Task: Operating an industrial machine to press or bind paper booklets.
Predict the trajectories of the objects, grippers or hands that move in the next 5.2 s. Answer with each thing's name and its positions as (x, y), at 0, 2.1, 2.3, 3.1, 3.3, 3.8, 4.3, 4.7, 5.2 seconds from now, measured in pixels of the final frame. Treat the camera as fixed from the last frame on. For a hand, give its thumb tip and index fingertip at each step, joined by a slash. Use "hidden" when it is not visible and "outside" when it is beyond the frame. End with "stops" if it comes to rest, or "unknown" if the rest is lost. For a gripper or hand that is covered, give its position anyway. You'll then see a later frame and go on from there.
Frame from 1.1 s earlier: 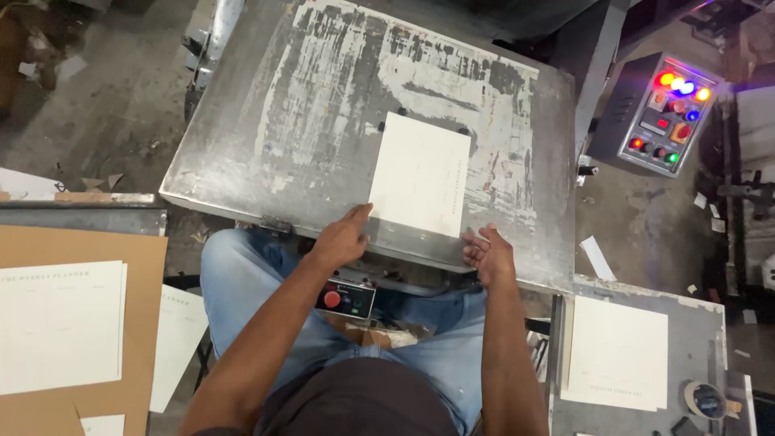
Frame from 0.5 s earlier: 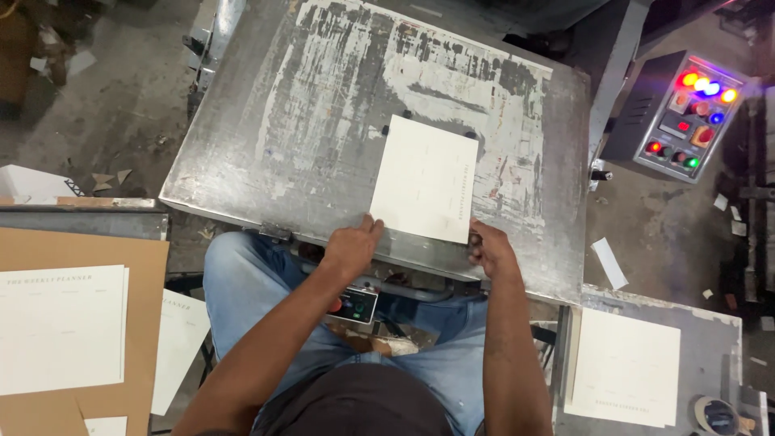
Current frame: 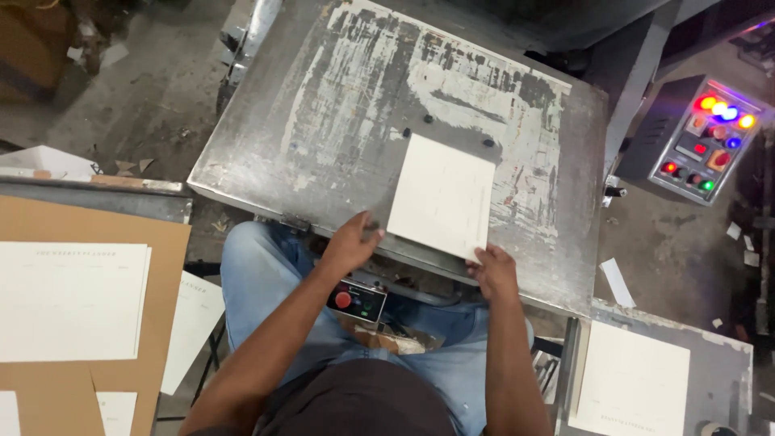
white planner sheets: (442, 196) hidden hidden hidden hidden (72, 318) stops
white planner sheets: (633, 383) (633, 383) (633, 383) (639, 384) (641, 387) (672, 382) (417, 245) (411, 249) (435, 227)
right hand: (477, 249)/(475, 244) (562, 331)/(571, 323) (591, 365)/(622, 360) (598, 385)/(614, 376) (600, 387)/(614, 380) (668, 388)/(670, 389) (448, 304)/(444, 296) (455, 313)/(449, 305) (471, 274)/(473, 260)

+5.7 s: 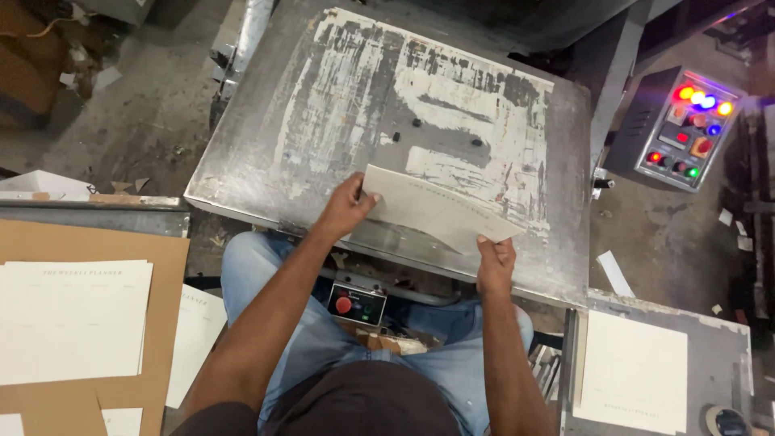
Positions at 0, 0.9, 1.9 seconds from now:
white planner sheets: (438, 213) (439, 213) (441, 197)
left hand: (375, 194)/(375, 186) (374, 213)/(377, 201) (391, 226)/(392, 228)
right hand: (481, 237)/(485, 225) (507, 224)/(517, 200) (472, 245)/(468, 240)

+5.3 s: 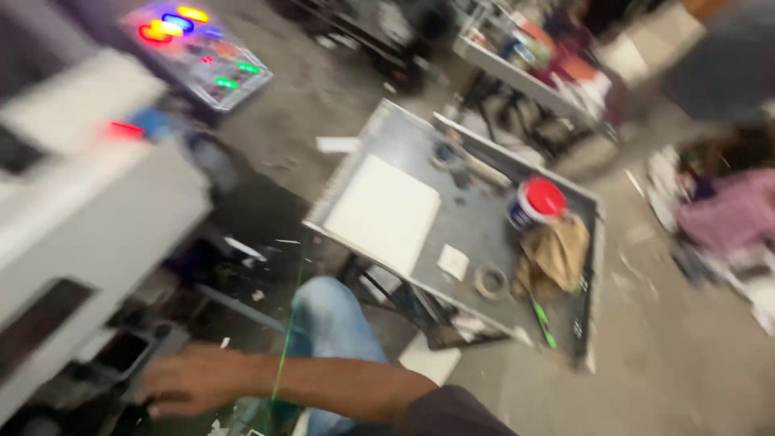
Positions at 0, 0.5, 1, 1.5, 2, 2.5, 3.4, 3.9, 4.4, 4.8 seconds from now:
white planner sheets: hidden hidden hidden (38, 383) (38, 383) (38, 383) (37, 384) outside outside outside
right hand: (156, 417)/(146, 402) (235, 423)/(222, 418) (234, 433)/(218, 427) outside (213, 384)/(204, 381) (158, 298)/(177, 296) (170, 321)/(170, 321) (194, 389)/(192, 389) (171, 412)/(166, 408) (186, 411)/(181, 407)

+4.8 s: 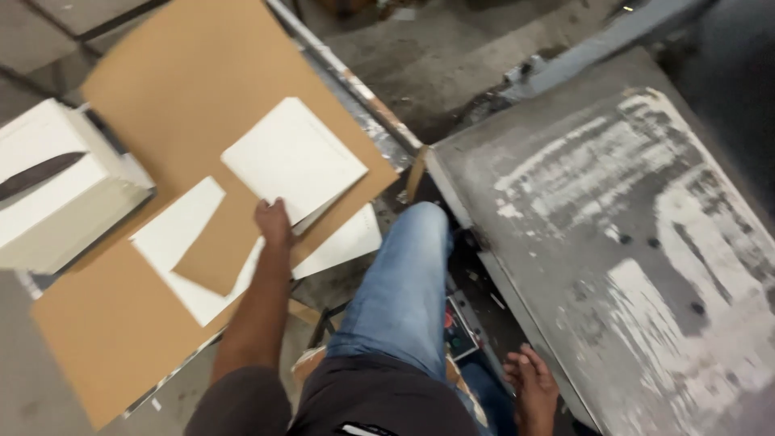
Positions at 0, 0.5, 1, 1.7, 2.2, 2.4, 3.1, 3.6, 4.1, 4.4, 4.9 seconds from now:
white planner sheets: (294, 161) hidden hidden hidden hidden (328, 176) stops
white planner sheets: outside outside outside outside outside outside (569, 347) (563, 349) (623, 347) (623, 350) (617, 354)
right hand: (525, 359)/(524, 350) outside outside outside outside outside (542, 406)/(558, 402) (562, 405)/(576, 399) (633, 425)/(645, 414) (641, 413)/(658, 407) (640, 417)/(664, 416)

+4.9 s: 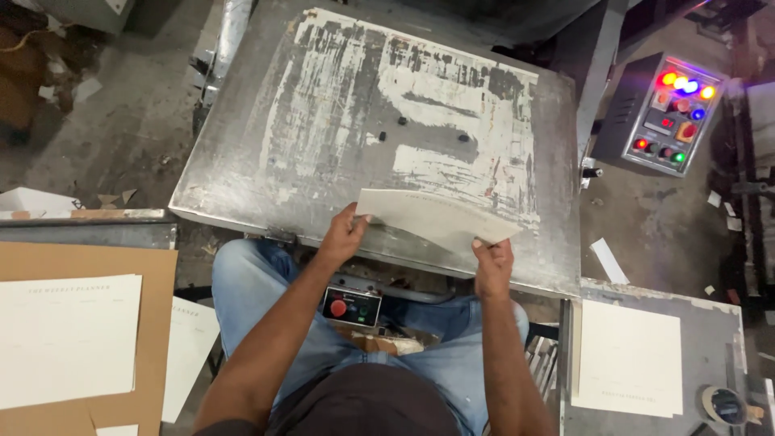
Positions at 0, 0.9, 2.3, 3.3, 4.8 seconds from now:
white planner sheets: (436, 218) (440, 200) (414, 187) stops
left hand: (369, 218)/(371, 209) (363, 171)/(356, 144) (370, 232)/(366, 208) (351, 334)/(357, 329) (370, 333)/(373, 321)
right hand: (477, 242)/(488, 226) (494, 246)/(491, 241) (454, 228)/(458, 220) (445, 222)/(451, 205) (394, 327)/(393, 315)

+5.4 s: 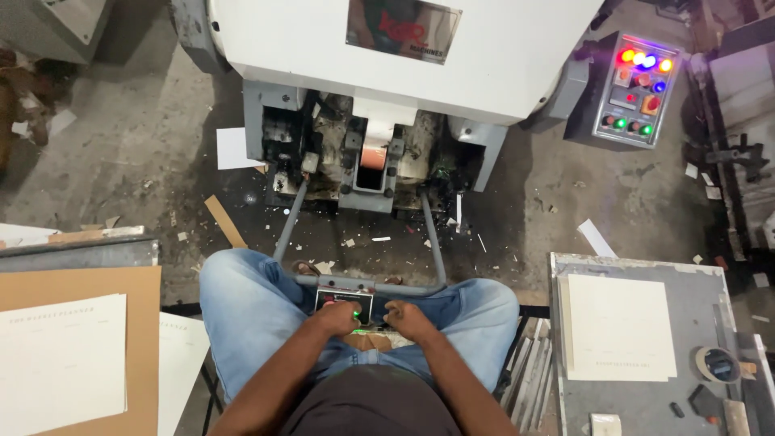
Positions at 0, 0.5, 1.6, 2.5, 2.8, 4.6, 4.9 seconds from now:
white planner sheets: (390, 172) (390, 172) (390, 172) (397, 175) (386, 214) hidden hidden
left hand: (356, 325)/(357, 315) (354, 325)/(355, 312) (352, 240)/(352, 209) (348, 234)/(345, 206) (336, 233)/(338, 234) unknown
right hand: (384, 319)/(386, 308) (382, 319)/(384, 307) (466, 216)/(461, 217) (438, 216)/(438, 215) (431, 258)/(429, 259) (556, 298)/(568, 290) (569, 329)/(597, 313)

